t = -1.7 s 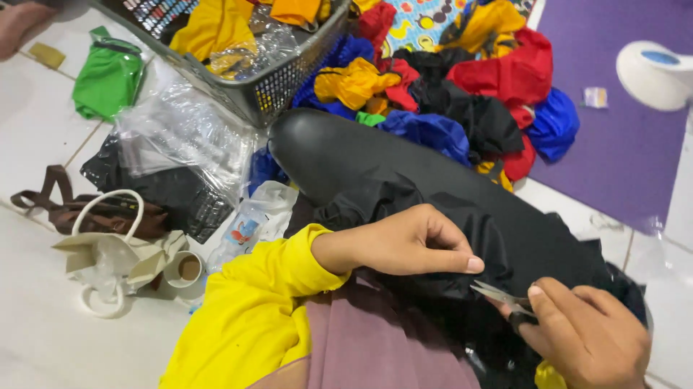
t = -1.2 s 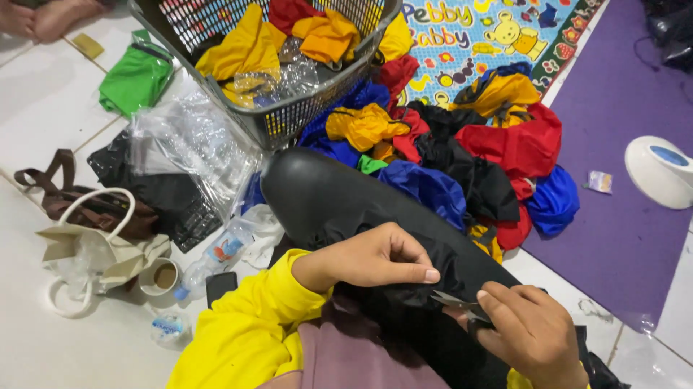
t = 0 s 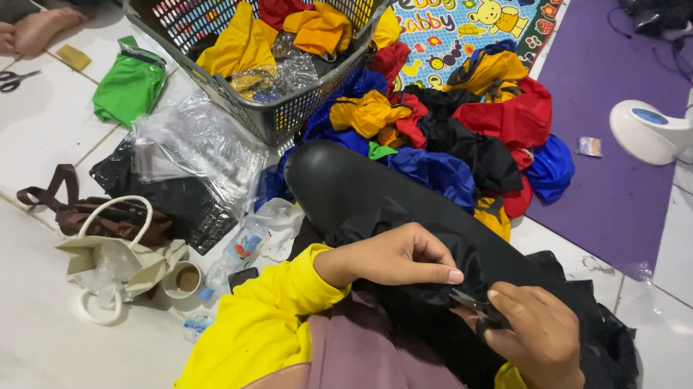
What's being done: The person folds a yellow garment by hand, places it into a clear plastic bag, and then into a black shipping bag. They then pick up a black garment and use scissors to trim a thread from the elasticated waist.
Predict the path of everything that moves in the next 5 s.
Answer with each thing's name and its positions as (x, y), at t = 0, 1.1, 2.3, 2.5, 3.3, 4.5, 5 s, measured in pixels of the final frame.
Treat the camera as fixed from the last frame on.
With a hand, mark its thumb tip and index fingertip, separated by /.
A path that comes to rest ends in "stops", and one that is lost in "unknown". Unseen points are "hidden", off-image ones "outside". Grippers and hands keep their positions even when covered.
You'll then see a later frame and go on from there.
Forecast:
small metal scissors: (479, 308) (490, 309) (492, 310) (493, 312) (488, 314) (474, 299) (475, 332)
black elasticated fabric cover: (406, 254) (421, 255) (424, 249) (426, 251) (422, 254) (404, 255) (405, 255)
left hand: (461, 279)/(446, 290) (449, 252)/(412, 265) (463, 270)/(421, 278) (465, 271)/(426, 282) (469, 278)/(431, 292) (455, 281)/(483, 272) (420, 214)/(428, 202)
right hand: (490, 304)/(496, 296) (478, 308)/(512, 303) (503, 300)/(523, 320) (511, 305)/(525, 320) (501, 309)/(526, 337) (460, 285)/(474, 285) (462, 346)/(485, 319)

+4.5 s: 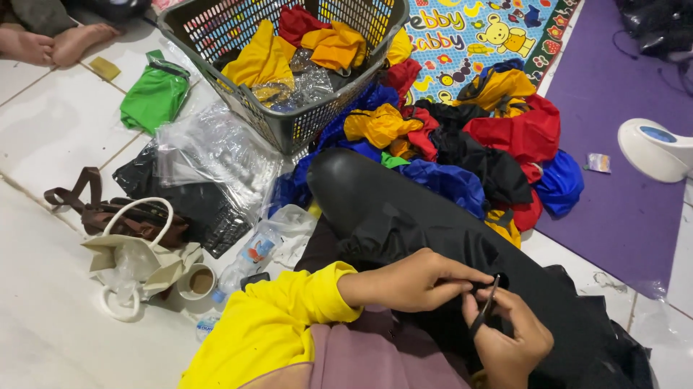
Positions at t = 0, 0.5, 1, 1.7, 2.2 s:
small metal scissors: (486, 306) (485, 344) (460, 346) hidden hidden
left hand: (468, 286)/(495, 278) (433, 219)/(441, 208) (425, 206)/(438, 188) (427, 214)/(441, 200) (456, 248)/(472, 239)
right hand: (471, 291)/(486, 292) (473, 358)/(496, 331) (458, 363)/(482, 364) (431, 355)/(425, 330) (461, 328)/(467, 317)

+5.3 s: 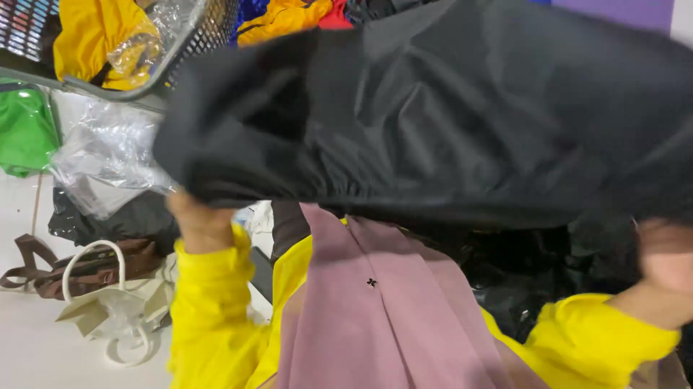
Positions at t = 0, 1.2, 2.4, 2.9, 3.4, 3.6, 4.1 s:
black elasticated fabric cover: (433, 119) (406, 136) (416, 169) (418, 162) (413, 162) (419, 165) (419, 168)
left hand: (170, 139)/(173, 97) (225, 102)/(227, 110) (274, 91)/(274, 95) (285, 92)/(283, 88) (282, 90)/(278, 72) (296, 149)/(289, 140) (365, 219)/(372, 211)

